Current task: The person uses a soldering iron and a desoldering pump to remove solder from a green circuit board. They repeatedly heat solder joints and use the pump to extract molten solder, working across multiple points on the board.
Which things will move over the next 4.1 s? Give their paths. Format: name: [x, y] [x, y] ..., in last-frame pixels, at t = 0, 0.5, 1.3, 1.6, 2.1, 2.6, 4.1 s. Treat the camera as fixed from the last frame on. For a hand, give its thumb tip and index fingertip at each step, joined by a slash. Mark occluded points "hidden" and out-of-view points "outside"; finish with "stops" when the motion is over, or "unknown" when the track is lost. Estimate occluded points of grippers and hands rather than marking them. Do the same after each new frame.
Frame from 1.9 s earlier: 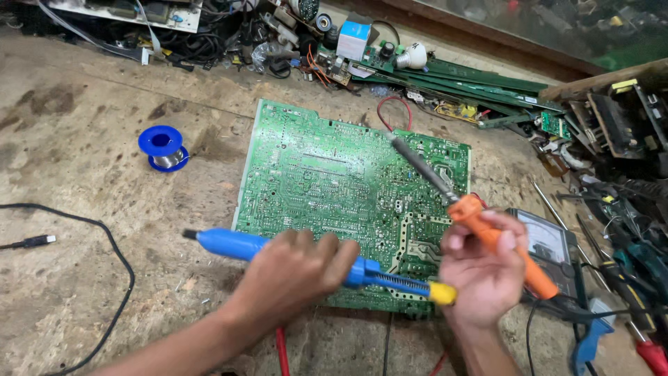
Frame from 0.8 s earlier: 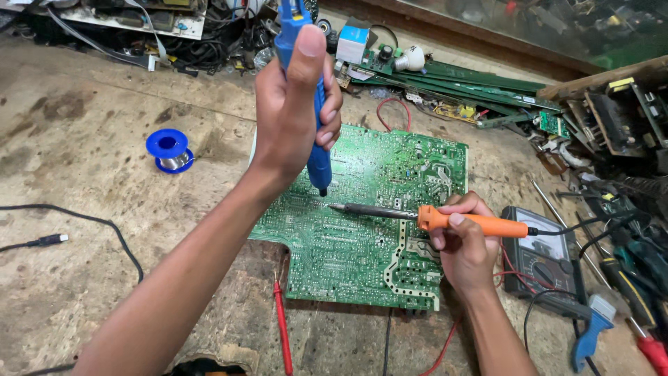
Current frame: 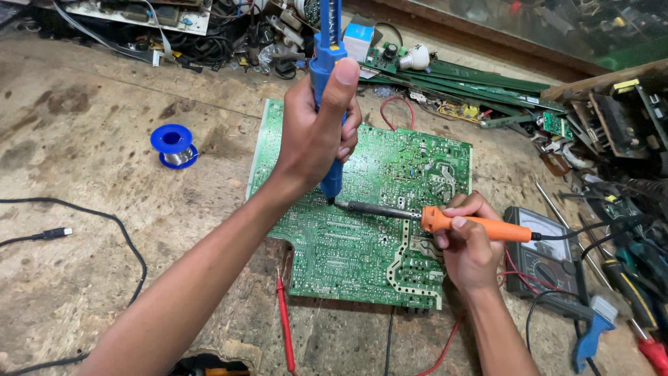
blue desoldering pump: [329, 94] [320, 101] [343, 94] [337, 188] [318, 240] [318, 276] [328, 53]
orange-handled soldering iron: [434, 219] [435, 220] [525, 186] [541, 182] [490, 188] [452, 199] [447, 215]
left hand: [350, 72]/[344, 117] [332, 76]/[332, 124] [365, 121]/[353, 83] [329, 196]/[332, 178] [309, 223]/[317, 229] [327, 255]/[330, 258] outside/[346, 70]
right hand: [457, 220]/[455, 223] [458, 218]/[456, 221] [552, 202]/[546, 196] [572, 199]/[561, 198] [526, 206]/[511, 206] [471, 224]/[466, 226] [472, 215]/[465, 215]

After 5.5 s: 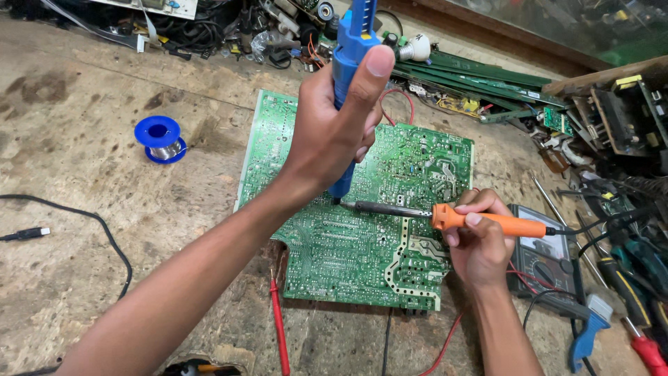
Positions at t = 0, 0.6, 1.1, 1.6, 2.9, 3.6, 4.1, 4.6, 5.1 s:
blue desoldering pump: [350, 89] [345, 89] [332, 48] [357, 188] [308, 290] [317, 284] [273, 142] [316, 42] [332, 87]
orange-handled soldering iron: [445, 217] [445, 217] [479, 204] [531, 182] [441, 216] [453, 220] [474, 196] [457, 211] [456, 215]
left hand: [380, 65]/[366, 106] [376, 80]/[359, 114] [381, 43]/[369, 65] [387, 216]/[350, 183] [324, 264]/[330, 281] [352, 257]/[345, 282] [329, 172]/[282, 160] [362, 28]/[349, 59] [368, 68]/[356, 99]
right hand: [469, 218]/[467, 219] [469, 218]/[468, 219] [504, 206]/[500, 213] [565, 202]/[549, 195] [462, 243]/[452, 247] [478, 250]/[466, 252] [503, 209]/[494, 202] [484, 213]/[477, 213] [483, 215]/[476, 215]

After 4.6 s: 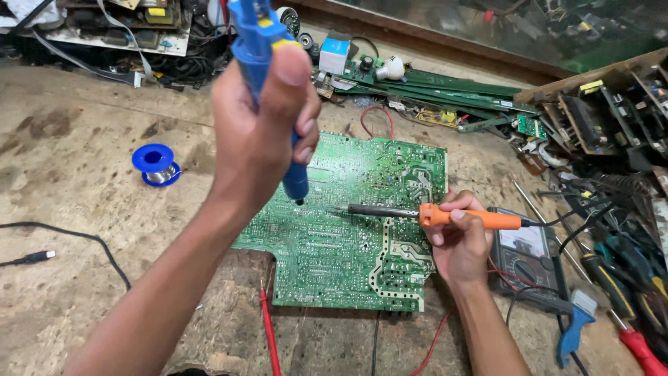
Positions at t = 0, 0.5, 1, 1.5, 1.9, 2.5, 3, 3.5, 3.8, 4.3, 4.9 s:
blue desoldering pump: [269, 78] [294, 111] [288, 109] [293, 115] [294, 120] [294, 123] [299, 126] [294, 130] [278, 114] [340, 144] [326, 231]
orange-handled soldering iron: [431, 215] [429, 219] [425, 223] [421, 223] [421, 226] [419, 228] [419, 229] [420, 228] [439, 222] [522, 187] [471, 187]
left hand: [295, 69]/[303, 88] [318, 95]/[319, 119] [313, 89]/[312, 117] [318, 95]/[316, 119] [319, 98]/[316, 127] [320, 103]/[317, 130] [323, 110]/[322, 135] [314, 113]/[314, 141] [297, 99]/[306, 119] [350, 160]/[340, 129] [338, 220]/[323, 216]
right hand: [455, 215]/[449, 216] [453, 217]/[448, 218] [448, 220]/[442, 221] [446, 222]/[440, 223] [445, 228]/[441, 227] [446, 232]/[439, 230] [445, 232]/[440, 231] [446, 231]/[441, 231] [465, 222]/[457, 227] [564, 202]/[538, 198] [513, 197]/[491, 206]

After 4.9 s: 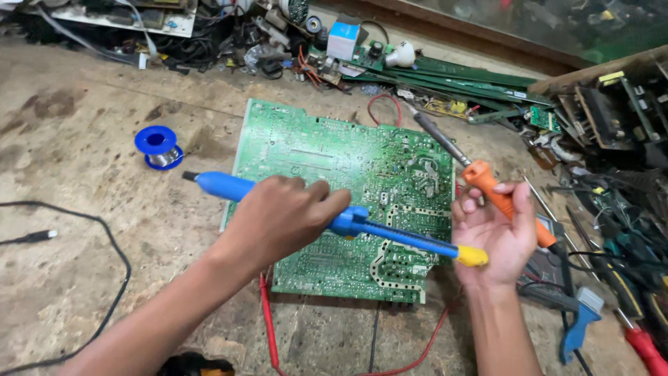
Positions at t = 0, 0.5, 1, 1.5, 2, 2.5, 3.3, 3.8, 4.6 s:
blue desoldering pump: [329, 216] [311, 232] [304, 253] [295, 271] [304, 278] [294, 188] [293, 68] [297, 78] [297, 81]
orange-handled soldering iron: [480, 175] [462, 182] [439, 186] [407, 214] [420, 215] [511, 184] [424, 215] [421, 213] [417, 214]
left hand: [341, 205]/[326, 201] [310, 215]/[313, 216] [312, 227]/[313, 240] [329, 247]/[326, 271] [346, 253]/[337, 283] [307, 191]/[291, 185] [318, 40]/[320, 93] [324, 44]/[319, 94] [323, 47]/[319, 95]
right hand: [524, 186]/[500, 195] [508, 194]/[484, 205] [469, 200]/[455, 211] [434, 240]/[418, 251] [447, 245]/[430, 255] [537, 201]/[523, 191] [447, 215]/[449, 215] [445, 213]/[446, 212] [441, 216]/[442, 215]

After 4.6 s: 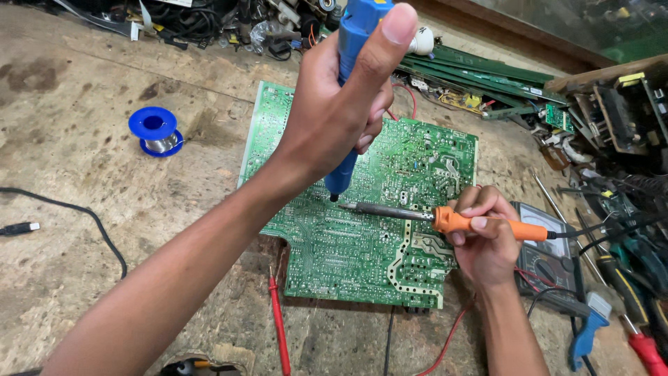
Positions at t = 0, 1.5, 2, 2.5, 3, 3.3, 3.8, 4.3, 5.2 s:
blue desoldering pump: [353, 68] [368, 89] [362, 93] [364, 81] [397, 101] [344, 197] [329, 241] [323, 274] [321, 270]
orange-handled soldering iron: [445, 219] [449, 223] [448, 221] [459, 219] [554, 180] [557, 180] [505, 182] [489, 201] [496, 215]
left hand: [404, 26]/[370, 87] [414, 63]/[390, 99] [403, 76]/[386, 99] [413, 67]/[392, 99] [398, 125]/[389, 80] [334, 207]/[342, 181] [328, 228]/[330, 230] [329, 250]/[334, 263] [348, 244]/[343, 256]
right hand: [473, 223]/[473, 221] [474, 226]/[477, 224] [473, 225]/[482, 224] [486, 219]/[486, 222] [581, 196]/[569, 188] [629, 203]/[575, 185] [578, 201]/[524, 198] [537, 221]/[505, 226] [550, 239]/[515, 240]

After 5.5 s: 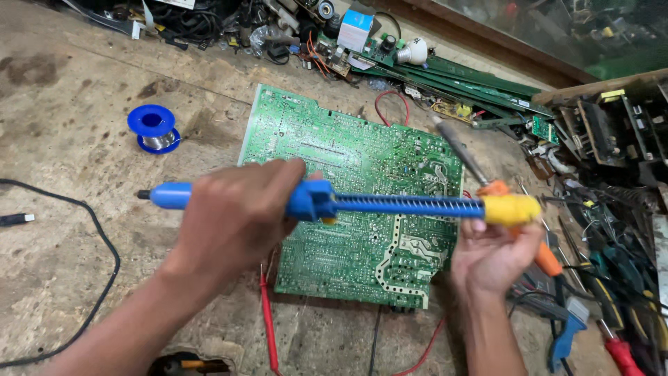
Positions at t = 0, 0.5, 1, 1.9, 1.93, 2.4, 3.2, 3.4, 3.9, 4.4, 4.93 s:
blue desoldering pump: [303, 201] [239, 47] [311, 45] [304, 62] [305, 63] [325, 67] [342, 88] [345, 96] [344, 97] [339, 99] [307, 51]
orange-handled soldering iron: [495, 191] [436, 220] [430, 225] [431, 224] [431, 224] [431, 225] [430, 225] [430, 226] [430, 225] [430, 225] [458, 213]
left hand: [328, 194]/[296, 195] [281, 3]/[286, 38] outside/[337, 36] outside/[332, 60] [341, 3]/[334, 57] [380, 22]/[349, 68] [391, 49]/[363, 91] [393, 60]/[362, 100] [384, 65]/[365, 102] [379, 80]/[359, 113] [351, 21]/[336, 56]
right hand: [532, 212]/[494, 192] [458, 222]/[457, 223] [452, 222]/[455, 229] [454, 222]/[455, 226] [454, 222]/[455, 226] [455, 224]/[456, 228] [452, 222]/[457, 228] [454, 222]/[457, 228] [453, 221]/[458, 227] [452, 224]/[456, 227] [487, 213]/[483, 222]

